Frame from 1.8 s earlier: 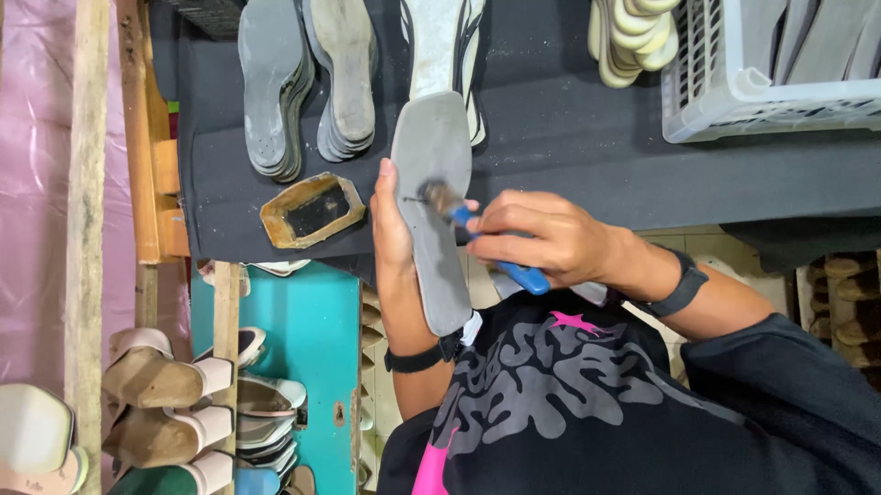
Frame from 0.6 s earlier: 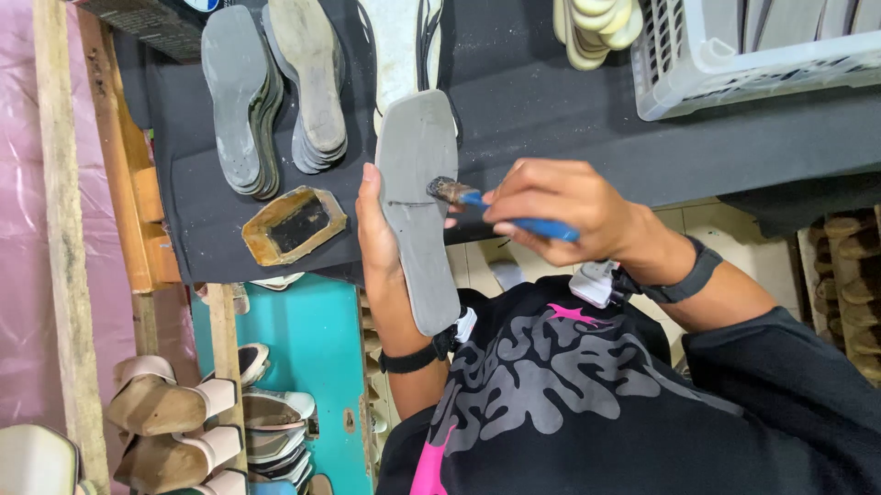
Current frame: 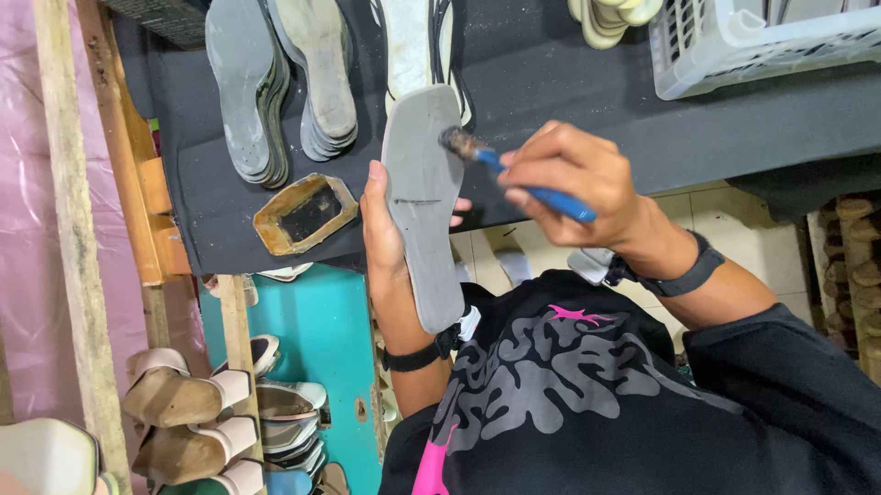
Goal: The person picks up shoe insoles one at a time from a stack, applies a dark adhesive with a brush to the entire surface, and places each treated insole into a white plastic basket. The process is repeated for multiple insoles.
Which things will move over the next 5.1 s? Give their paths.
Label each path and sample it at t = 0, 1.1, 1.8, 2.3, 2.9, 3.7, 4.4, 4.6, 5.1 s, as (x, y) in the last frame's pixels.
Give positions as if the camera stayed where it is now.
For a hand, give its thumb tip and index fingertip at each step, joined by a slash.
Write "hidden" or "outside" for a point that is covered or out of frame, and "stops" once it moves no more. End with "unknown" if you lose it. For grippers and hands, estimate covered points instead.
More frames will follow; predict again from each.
light gray insole with a dark line: (424, 205) (272, 231) (184, 230) (130, 217) (130, 207) (122, 201) (143, 193) (136, 193) (143, 187)
blue-handled glue brush: (516, 176) (298, 266) (203, 335) (193, 342) (181, 340) (190, 270) (197, 313) (199, 323) (172, 338)
left hand: (368, 164)/(433, 162) (205, 193)/(284, 186) (101, 198)/(197, 179) (28, 187)/(142, 159) (28, 172)/(146, 150) (23, 169)/(140, 149) (54, 159)/(159, 144) (47, 162)/(149, 143) (59, 157)/(162, 145)
right hand: (506, 192)/(509, 179) (294, 274)/(280, 266) (201, 346)/(176, 343) (194, 354)/(164, 350) (183, 359)/(153, 354) (168, 292)/(146, 290) (186, 328)/(167, 324) (183, 337)/(169, 332) (169, 349)/(144, 343)

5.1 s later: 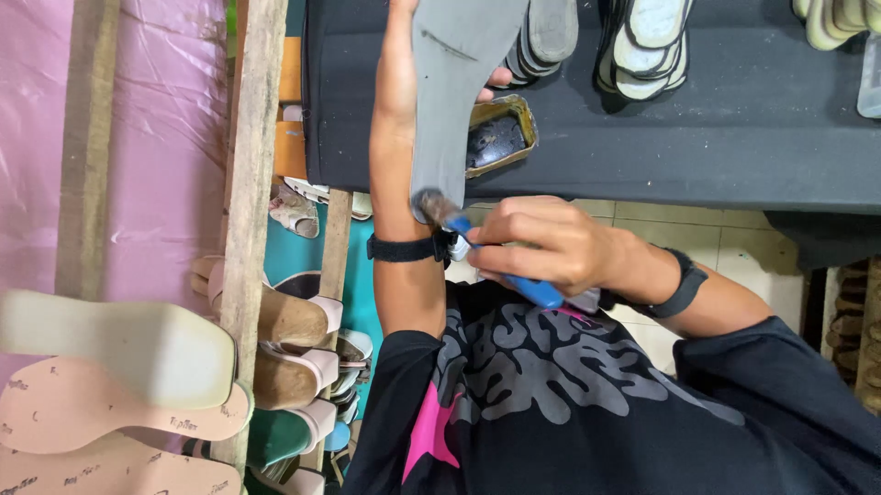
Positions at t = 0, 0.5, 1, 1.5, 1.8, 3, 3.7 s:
light gray insole with a dark line: (450, 63) (438, 56) (407, 60) (375, 92) (393, 99) outside outside
blue-handled glue brush: (486, 249) (479, 226) (509, 196) (521, 125) (493, 147) (511, 150) (511, 150)
left hand: outside/(487, 20) outside/(469, 4) outside/(429, 4) (304, 33)/(393, 29) (321, 41)/(412, 40) outside outside
right hand: (492, 261)/(484, 247) (481, 252)/(472, 233) (495, 213)/(496, 201) (516, 146)/(504, 129) (502, 189)/(477, 160) outside outside

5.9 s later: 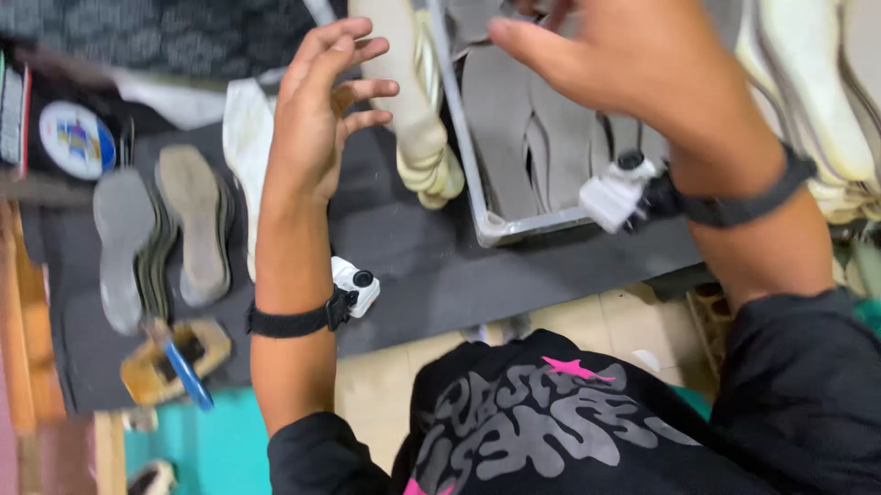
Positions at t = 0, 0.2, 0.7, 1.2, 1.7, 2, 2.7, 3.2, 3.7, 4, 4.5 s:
blue-handled glue brush: (180, 364) (180, 364) (180, 364) (180, 364) (180, 364) (180, 364) (180, 364) (180, 364) (180, 364) (180, 364) (152, 347)
stained greenish-gray insole: (195, 221) (195, 221) (195, 221) (195, 221) (195, 221) (195, 221) (195, 221) (165, 206) (84, 249) (38, 406) (61, 417)
left hand: (342, 42)/(365, 26) (253, 200)/(275, 168) outside outside outside/(17, 470) outside/(16, 458) outside/(22, 446) (0, 463)/(29, 439) outside/(15, 412) outside outside
right hand: (502, 56)/(519, 30) (493, 215)/(486, 175) (338, 317)/(323, 294) (174, 293)/(187, 279) (205, 247)/(220, 207) (204, 244)/(220, 205) (130, 275)/(153, 251) (133, 284)/(152, 239) (39, 352)/(61, 319) outside/(3, 486) (121, 414)/(52, 417)

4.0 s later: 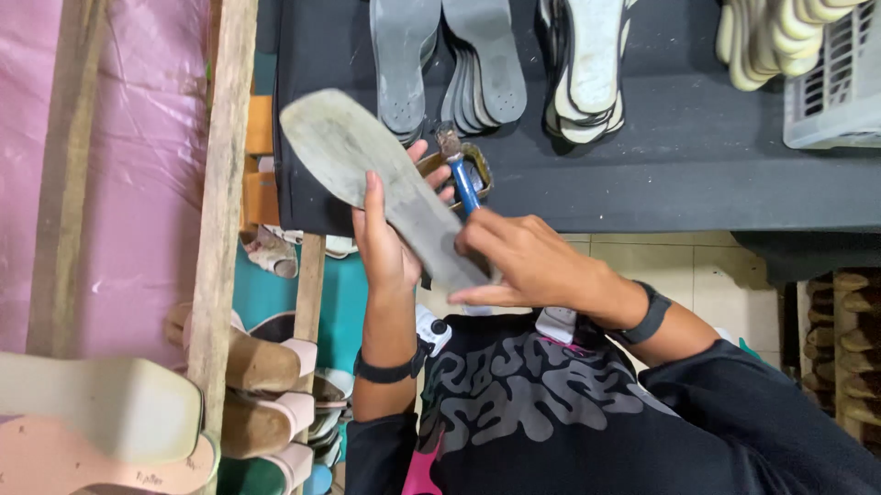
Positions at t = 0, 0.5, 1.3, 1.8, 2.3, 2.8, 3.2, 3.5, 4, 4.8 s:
blue-handled glue brush: (464, 179) (459, 176) (503, 179) (487, 186) (509, 169) (504, 183) (459, 176) (438, 250) (439, 232) (457, 213)
stained greenish-gray insole: (390, 193) (364, 217) (365, 222) (372, 220) (378, 219) (389, 230) (418, 225) (409, 232) (417, 240) (418, 251)
left hand: (365, 178)/(393, 145) (300, 209)/(362, 169) (303, 213)/(366, 182) (309, 214)/(371, 185) (314, 213)/(377, 184) (324, 217)/(389, 189) (363, 216)/(428, 197) (339, 229)/(417, 201) (335, 242)/(427, 214) (351, 248)/(435, 227)
right hand: (462, 300)/(469, 250) (492, 225)/(448, 204) (488, 194)/(494, 183) (470, 201)/(473, 189) (501, 180)/(504, 170) (494, 198)/(490, 189) (448, 214)/(451, 203) (443, 288)/(433, 278) (448, 275)/(437, 266) (457, 263)/(452, 249)

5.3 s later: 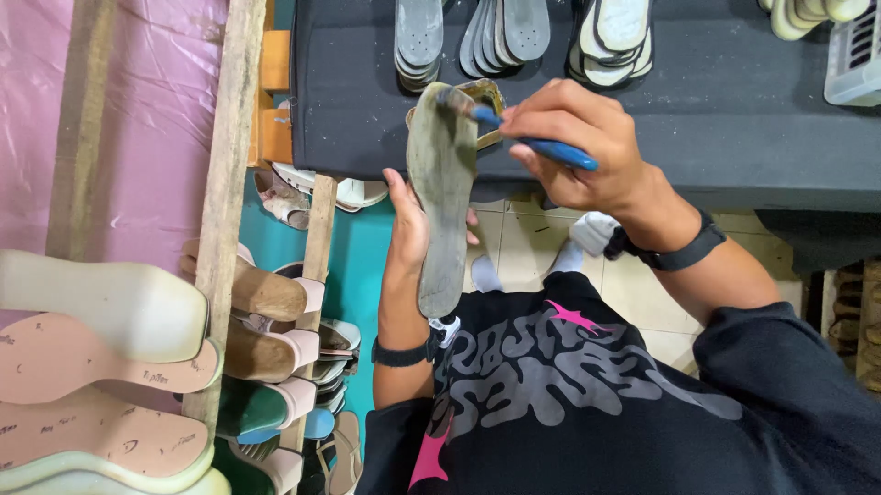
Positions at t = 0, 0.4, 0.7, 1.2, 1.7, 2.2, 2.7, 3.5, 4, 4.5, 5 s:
blue-handled glue brush: (516, 131) (503, 216) (531, 135) (538, 196) (538, 219) (526, 207) (548, 200) (563, 206) (546, 229) (521, 207) (508, 196)
stained greenish-gray insole: (443, 197) (438, 198) (447, 194) (454, 192) (457, 189) (459, 184) (468, 177) (482, 132) (472, 99) (456, 57) (444, 40)
left hand: (380, 169)/(464, 168) (383, 167)/(456, 162) (402, 160)/(467, 162) (412, 155)/(471, 149) (416, 152)/(475, 151) (418, 147)/(477, 144) (426, 138)/(485, 135) (442, 89)/(507, 103) (424, 54)/(497, 64) (400, 11)/(479, 22) outside
right hand: (507, 150)/(507, 134) (499, 227)/(490, 212) (526, 157)/(521, 143) (538, 218)/(531, 201) (535, 236)/(532, 223) (527, 234)/(518, 215) (541, 215)/(539, 201) (555, 221)/(554, 205) (550, 244)/(543, 233) (530, 231)/(519, 218) (512, 220)/(506, 210)

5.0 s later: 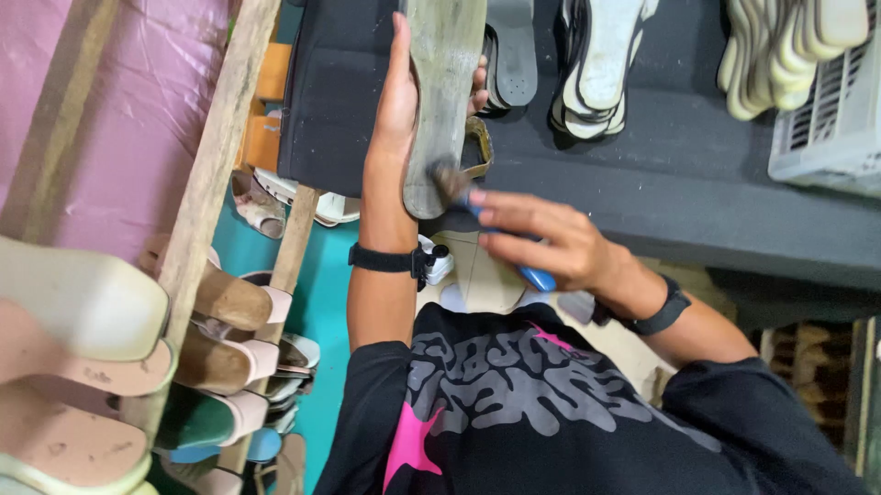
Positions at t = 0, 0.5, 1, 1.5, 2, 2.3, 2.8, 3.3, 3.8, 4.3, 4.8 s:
blue-handled glue brush: (491, 227) (471, 218) (455, 204) (472, 184) (470, 245) (492, 166) (500, 222) (534, 116) (511, 191) (506, 160) (511, 161)
stained greenish-gray insole: (443, 77) (425, 75) (419, 74) (413, 83) (393, 99) (434, 105) (423, 127) (453, 171) (436, 171) (432, 165) (373, 155)
left hand: (392, 21)/(471, 36) (376, 23)/(446, 30) (369, 25)/(440, 34) (362, 35)/(432, 44) (333, 48)/(415, 57) (383, 51)/(456, 68) (371, 81)/(449, 90) (416, 129)/(470, 136) (390, 128)/(460, 140) (392, 119)/(454, 134) (327, 118)/(390, 119)
right hand: (494, 250)/(489, 240) (473, 239)/(467, 229) (462, 224)/(455, 219) (472, 200)/(467, 196) (471, 257)/(468, 253) (481, 182)/(480, 169) (497, 232)/(495, 222) (530, 137)/(528, 124) (507, 208)/(502, 190) (508, 182)/(503, 168) (498, 180)/(498, 169)

